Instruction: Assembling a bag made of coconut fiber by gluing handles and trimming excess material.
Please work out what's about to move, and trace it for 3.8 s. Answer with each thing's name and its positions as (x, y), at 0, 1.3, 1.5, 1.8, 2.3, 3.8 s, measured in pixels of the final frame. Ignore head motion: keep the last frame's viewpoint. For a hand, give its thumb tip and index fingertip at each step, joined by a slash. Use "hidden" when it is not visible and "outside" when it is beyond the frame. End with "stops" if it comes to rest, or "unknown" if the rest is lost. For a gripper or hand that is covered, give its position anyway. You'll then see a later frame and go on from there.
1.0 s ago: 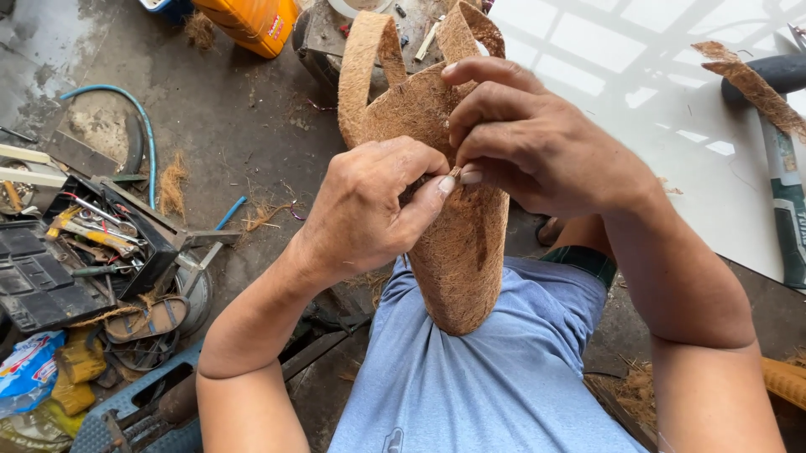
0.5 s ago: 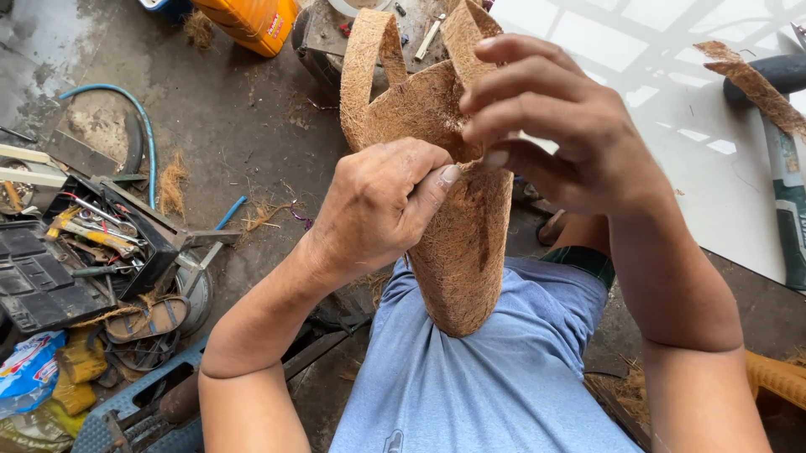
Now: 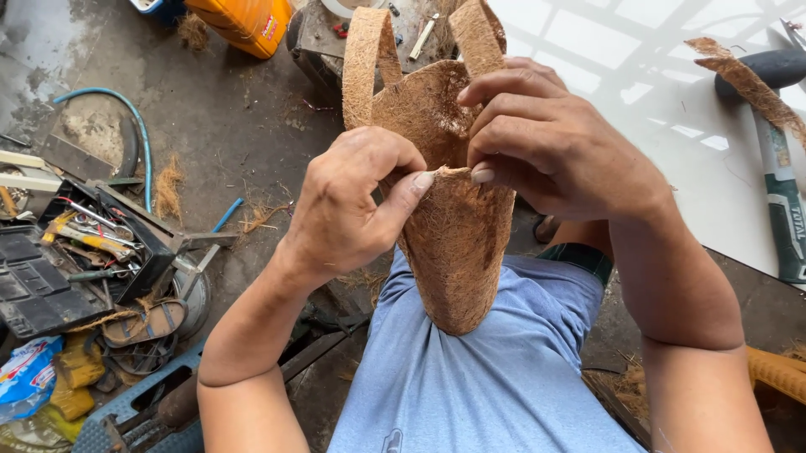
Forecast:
brown coconut fiber bag with handles: (447, 199) (494, 202) (501, 202) (513, 192) (505, 173) (428, 4)
red-handled scissors: (796, 38) (796, 38) (796, 38) (796, 38) (796, 38) outside
left hand: (428, 173)/(418, 171) (518, 159)/(505, 160) (536, 160)/(518, 159) (543, 172)/(527, 154) (476, 168)/(482, 127) outside
right hand: (470, 172)/(474, 162) (528, 180)/(548, 166) (543, 172)/(562, 169) (581, 162)/(593, 165) (619, 132)/(612, 91) outside

